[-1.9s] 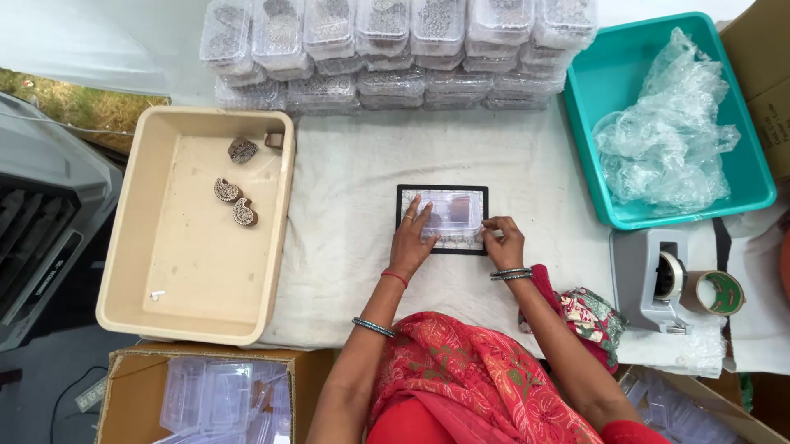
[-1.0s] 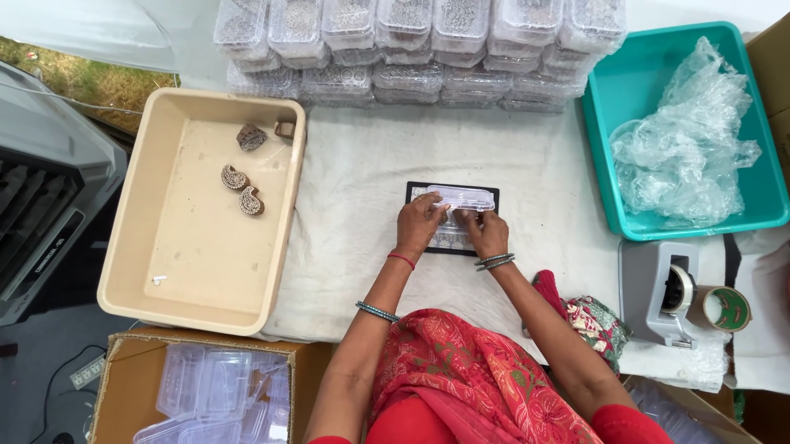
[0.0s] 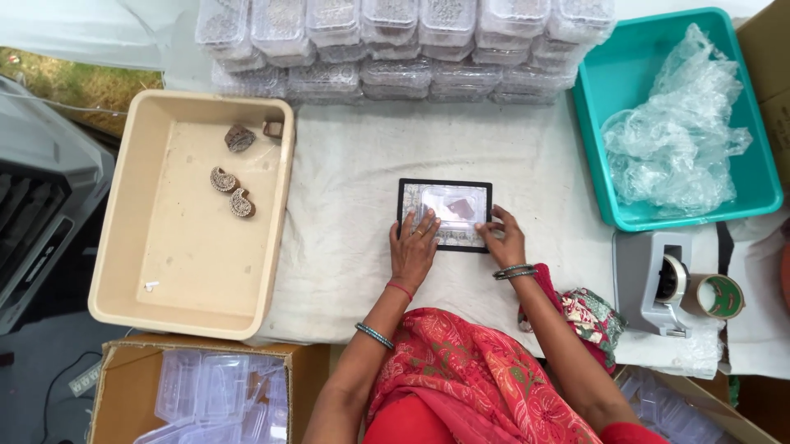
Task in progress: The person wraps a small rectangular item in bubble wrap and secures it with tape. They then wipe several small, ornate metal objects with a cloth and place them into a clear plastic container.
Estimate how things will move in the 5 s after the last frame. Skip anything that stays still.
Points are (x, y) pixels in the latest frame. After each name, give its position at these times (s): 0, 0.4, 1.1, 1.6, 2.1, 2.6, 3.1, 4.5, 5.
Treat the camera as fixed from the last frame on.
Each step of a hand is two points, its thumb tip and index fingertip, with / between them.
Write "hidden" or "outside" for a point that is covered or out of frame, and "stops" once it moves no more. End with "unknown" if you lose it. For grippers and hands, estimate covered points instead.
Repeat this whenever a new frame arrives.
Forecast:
left hand: (435, 241)/(438, 220) (439, 241)/(441, 218) (427, 223)/(420, 214) (428, 230)/(437, 213) (434, 234)/(436, 213) (431, 230)/(436, 210) (449, 242)/(456, 215) (467, 241)/(477, 206) (504, 233)/(493, 197)
right hand: (478, 224)/(496, 205) (474, 228)/(487, 206) (470, 231)/(473, 205) (468, 230)/(472, 206) (469, 230)/(471, 206) (468, 230)/(473, 205) (483, 237)/(480, 218) (695, 124)/(720, 110) (739, 140)/(737, 140)

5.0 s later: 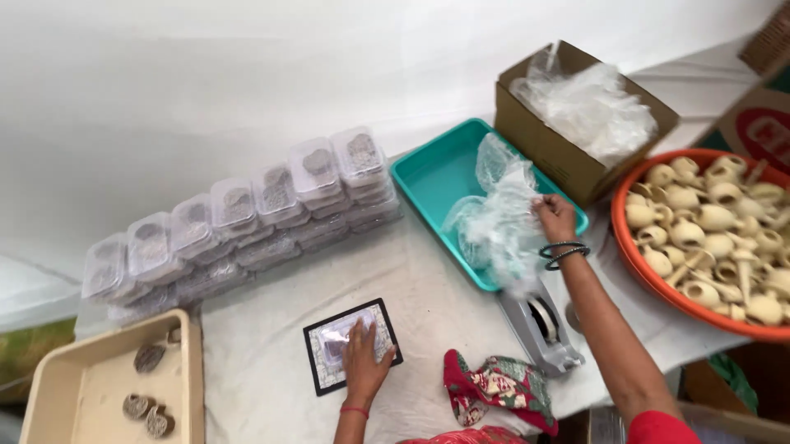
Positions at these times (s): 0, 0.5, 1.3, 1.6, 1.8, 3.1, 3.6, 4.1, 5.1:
sheet of bubble wrap: hidden (474, 250) (390, 291) (379, 329) (390, 350) (332, 396) (341, 369) (369, 344) (350, 370)
crumpled bunch of bubble wrap: (504, 220) (528, 227) (519, 219) (514, 226) stops
left hand: (397, 349)/(375, 320) (453, 266)/(457, 234) (348, 290)/(364, 280) (332, 329)/(347, 320) (314, 358)/(326, 350) (297, 374)/(306, 379) (300, 383)/(300, 375) (331, 353)/(317, 331) (284, 373)/(293, 360)
right hand: (530, 203)/(531, 202) (504, 243)/(498, 239) (494, 230)/(509, 203) (414, 306)/(413, 299) (425, 291)/(428, 289) (328, 371)/(324, 337) (347, 313)/(345, 312) (383, 280)/(381, 283) (397, 351)/(398, 344)

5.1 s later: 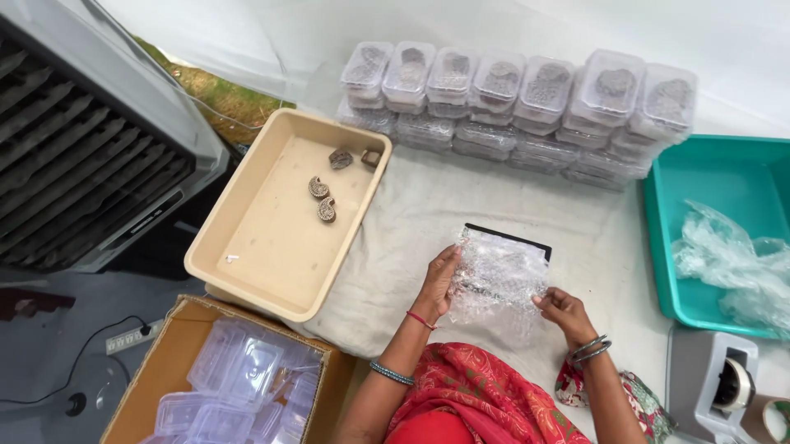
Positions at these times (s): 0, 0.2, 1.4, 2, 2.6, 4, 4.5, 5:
sheet of bubble wrap: (496, 286) (498, 294) (501, 274) (498, 322) (521, 274) (513, 278) stops
left hand: (459, 250)/(467, 245) (462, 259)/(465, 244) (439, 245)/(444, 238) (463, 285)/(476, 277) (465, 300)/(463, 284) (440, 320)/(439, 297) (472, 258)/(458, 256) (455, 247)/(453, 238)
right hand: (537, 300)/(538, 295) (545, 301)/(548, 305) (581, 292)/(582, 292) (532, 286)/(539, 246) (557, 236)/(555, 239) (487, 272)/(501, 247) (479, 282)/(503, 249) (491, 281)/(510, 252)

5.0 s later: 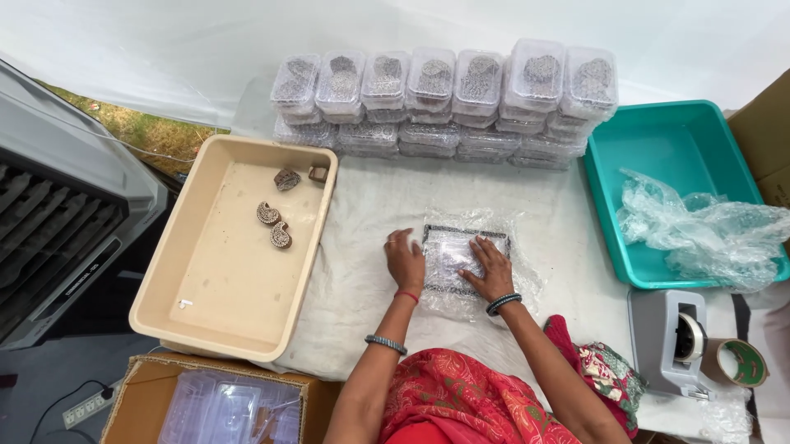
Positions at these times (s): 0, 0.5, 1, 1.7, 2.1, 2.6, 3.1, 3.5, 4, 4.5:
left hand: (417, 244)/(414, 236) (454, 275)/(454, 269) (456, 278)/(454, 266) (252, 227)/(266, 225) (462, 284)/(459, 254) (454, 291)/(449, 254) (434, 245)/(425, 243) (421, 237)/(407, 219) (477, 281)/(465, 241) (476, 282)/(466, 240)
right hand: (458, 271)/(471, 240) (465, 268)/(470, 242) (464, 267)/(468, 244) (468, 268)/(473, 245) (477, 265)/(487, 238) (506, 247)/(516, 227) (467, 269)/(479, 242) (462, 276)/(473, 248) (488, 252)/(490, 232) (469, 250)/(466, 235)

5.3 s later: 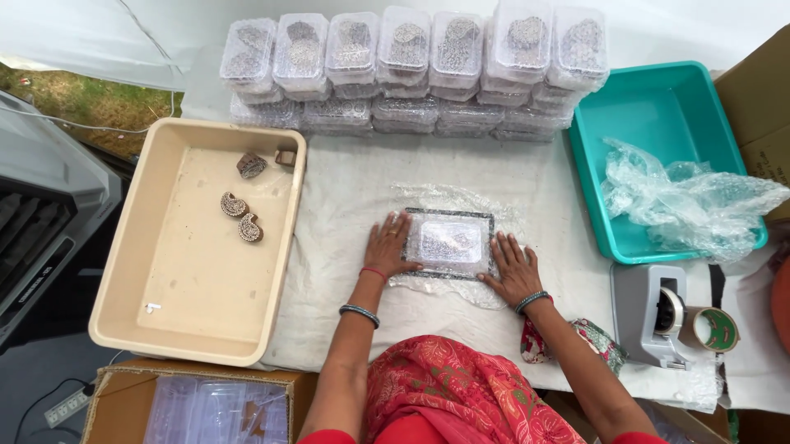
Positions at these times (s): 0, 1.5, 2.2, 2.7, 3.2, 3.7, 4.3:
clear plastic box with brown blocks inside: (451, 242) (460, 233) (460, 242) (449, 260) (451, 246) (447, 256) (444, 263)
sheet of bubble wrap: (451, 244) (454, 236) (460, 251) (446, 274) (441, 262) (441, 282) (446, 287)
left hand: (422, 271)/(411, 214) (453, 261)/(459, 221) (439, 268)/(442, 216) (427, 239)/(419, 241) (399, 236)/(398, 229) (367, 233)/(358, 229) (427, 282)/(445, 241)
right hand: (478, 275)/(494, 238) (454, 263)/(468, 217) (462, 271)/(481, 218) (476, 246)/(477, 270) (482, 252)/(500, 231) (542, 240)/(548, 235) (459, 283)/(450, 275)

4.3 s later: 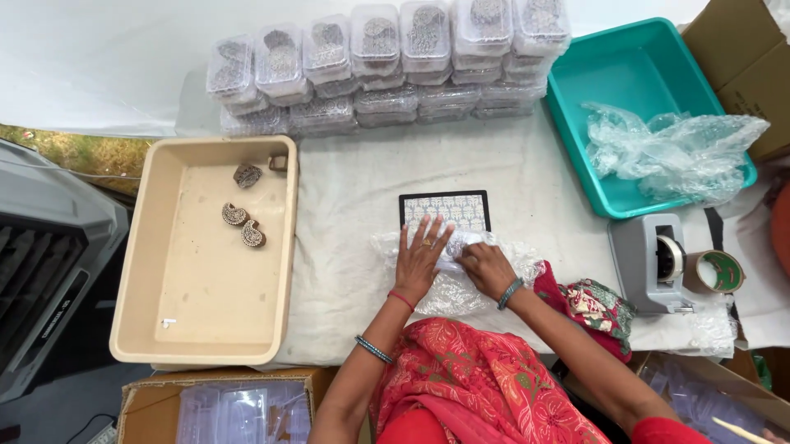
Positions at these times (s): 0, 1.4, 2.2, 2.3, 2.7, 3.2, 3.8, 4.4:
sheet of bubble wrap: (454, 271) (455, 254) stops
left hand: (436, 268)/(446, 226) (447, 285)/(437, 254) (456, 280)/(455, 248) (455, 279)/(454, 247) (449, 278)/(452, 248) (451, 278)/(453, 248) (384, 265)/(369, 241) (415, 274)/(410, 237)
right hand: (466, 266)/(457, 260) (463, 246)/(464, 240) (462, 243)/(466, 238) (467, 241)/(467, 236) (455, 281)/(456, 252) (468, 249)/(470, 226) (454, 253)/(453, 230) (453, 254)/(452, 230)

